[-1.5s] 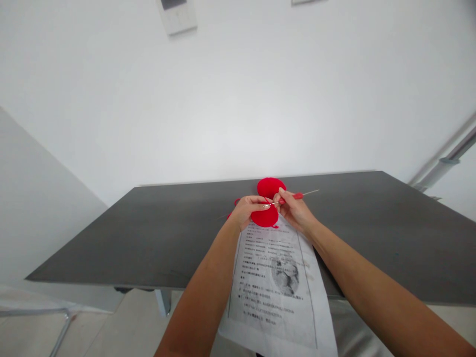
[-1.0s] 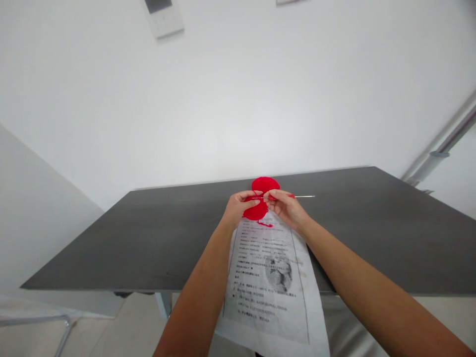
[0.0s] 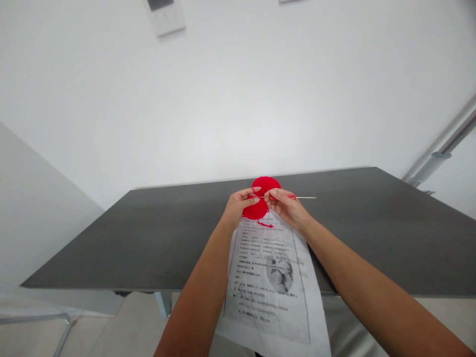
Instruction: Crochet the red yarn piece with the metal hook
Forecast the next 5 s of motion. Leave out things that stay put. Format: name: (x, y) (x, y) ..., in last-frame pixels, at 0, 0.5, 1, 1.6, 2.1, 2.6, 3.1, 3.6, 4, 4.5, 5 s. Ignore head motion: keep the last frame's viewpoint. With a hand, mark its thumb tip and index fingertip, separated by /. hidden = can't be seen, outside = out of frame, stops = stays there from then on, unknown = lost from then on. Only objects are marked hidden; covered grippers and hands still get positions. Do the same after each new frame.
red crocheted round piece: (256, 209) (254, 208) (256, 207) (259, 208) (257, 207) (258, 209) (257, 211) (254, 214) (249, 213) (246, 214) (244, 218)
metal crochet hook with red grip: (287, 197) (287, 198) (285, 197) (281, 204) (277, 209) (287, 203) (287, 200) (287, 200) (285, 195) stops
left hand: (261, 200)/(260, 189) (261, 201)/(261, 189) (260, 202)/(260, 189) (263, 199)/(258, 187) (261, 198)/(260, 191) (263, 204)/(266, 196) (265, 204)/(266, 195) (263, 208)/(267, 193) (259, 206)/(263, 192) (257, 207)/(263, 195) (256, 213)/(264, 200)
right hand: (271, 192)/(268, 196) (269, 195)/(266, 196) (267, 195)/(264, 194) (264, 197)/(261, 200) (263, 201)/(258, 200) (268, 194)/(265, 203) (266, 194)/(263, 203) (269, 192)/(264, 202) (275, 186)/(270, 196) (271, 194)/(270, 199) (271, 193)/(269, 201)

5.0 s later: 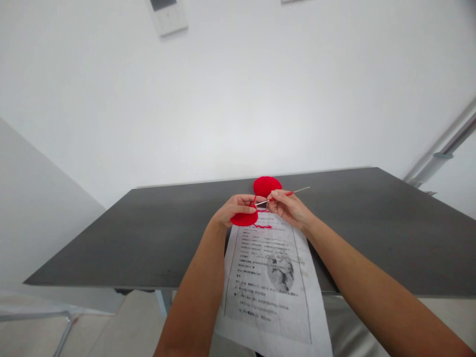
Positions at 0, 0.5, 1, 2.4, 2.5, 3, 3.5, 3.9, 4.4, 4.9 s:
red crocheted round piece: (245, 217) (247, 219) (247, 220) (245, 221) (246, 222) (252, 221) (255, 215) (257, 213) (256, 211) (256, 209)
left hand: (257, 212)/(264, 200) (258, 215)/(262, 205) (258, 217)/(263, 208) (257, 219)/(262, 211) (258, 220)/(263, 212) (262, 215)/(261, 209) (263, 208)/(262, 202) (264, 207)/(262, 205) (264, 207)/(262, 191) (262, 205)/(261, 192)

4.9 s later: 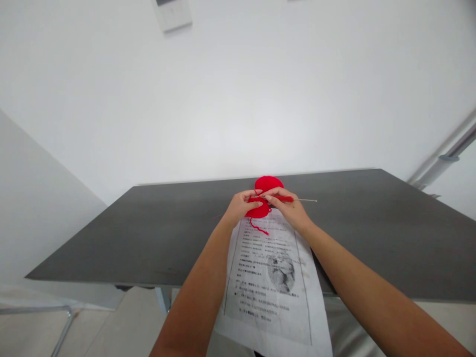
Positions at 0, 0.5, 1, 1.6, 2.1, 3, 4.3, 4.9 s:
metal crochet hook with red grip: (286, 198) (290, 194) (292, 195) (291, 195) (285, 200) (287, 198) (280, 203) (278, 203)
left hand: (264, 204)/(263, 192) (260, 200)/(261, 194) (259, 200)/(261, 194) (259, 201)/(261, 194) (256, 202)/(260, 199) (257, 201)/(260, 201) (259, 197)/(257, 191) (260, 196)/(260, 192)

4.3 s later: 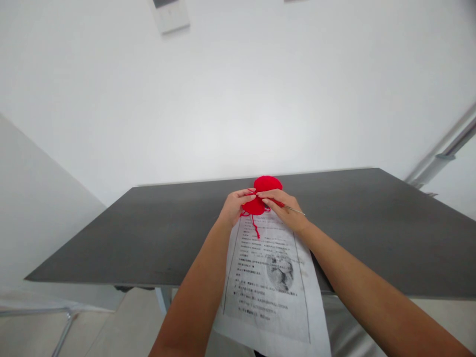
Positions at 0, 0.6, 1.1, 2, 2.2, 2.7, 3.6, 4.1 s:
red crocheted round piece: (254, 206) (256, 204) (257, 204) (255, 206) (255, 206) (256, 207) (263, 213) (259, 214)
metal crochet hook with red grip: (279, 202) (277, 203) (277, 202) (276, 203) (277, 202) (279, 198) (288, 192) (286, 198)
left hand: (258, 197)/(256, 191) (258, 195)/(259, 191) (259, 198)/(257, 190) (253, 197)/(255, 190) (251, 198)/(254, 191) (252, 199)/(257, 191) (263, 205)/(265, 198) (259, 206)/(262, 200)
right hand: (265, 201)/(258, 198) (265, 200)/(259, 196) (266, 200)/(259, 197) (264, 201)/(258, 200) (265, 198)/(260, 200) (266, 196)/(265, 197) (277, 185)/(270, 199) (273, 194)/(268, 204)

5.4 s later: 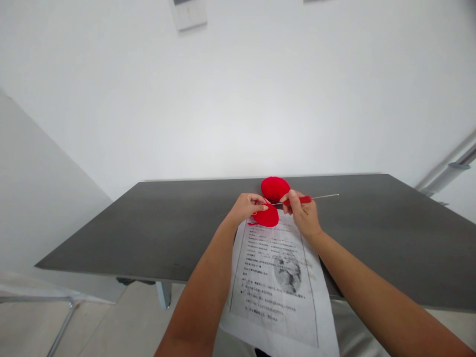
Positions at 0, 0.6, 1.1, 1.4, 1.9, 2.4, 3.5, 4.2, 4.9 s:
red crocheted round piece: (266, 216) (269, 216) (267, 215) (264, 212) (265, 216) (268, 209) (265, 203) (265, 209) (262, 209)
metal crochet hook with red grip: (302, 199) (299, 193) (297, 196) (298, 199) (297, 201) (296, 203) (291, 202) (292, 202) (293, 199)
left hand: (268, 209)/(269, 205) (271, 208)/(272, 204) (272, 208)/(273, 202) (271, 206)/(272, 199) (275, 213)/(277, 201) (275, 204)/(273, 193) (264, 200)/(268, 191) (274, 202)/(272, 193) (272, 203)/(272, 190)
right hand: (291, 190)/(283, 203) (293, 183)/(284, 198) (283, 189)/(281, 198) (282, 193)/(282, 199) (277, 194)/(277, 202) (278, 193)/(279, 204) (278, 196)/(272, 196) (277, 195)/(272, 200) (282, 190)/(273, 196)

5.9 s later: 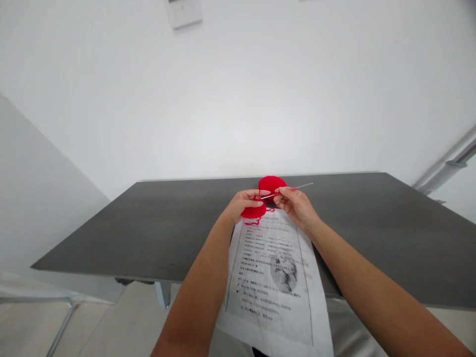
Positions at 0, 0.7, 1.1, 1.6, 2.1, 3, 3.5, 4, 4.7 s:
metal crochet hook with red grip: (286, 191) (289, 189) (288, 190) (290, 193) (289, 198) (286, 204) (286, 204) (290, 199) (295, 199)
left hand: (264, 205)/(268, 193) (266, 210)/(271, 199) (268, 214)/(272, 205) (270, 212)/(272, 203) (272, 209)/(272, 203) (266, 204)/(267, 198) (268, 206)/(267, 191) (264, 199)/(263, 190) (262, 199)/(263, 190)
right hand: (279, 188)/(276, 192) (283, 185)/(280, 192) (284, 183)/(282, 198) (281, 186)/(281, 197) (272, 197)/(271, 203) (269, 200)/(265, 197) (268, 201)/(265, 199) (271, 197)/(269, 196) (275, 195)/(270, 197)

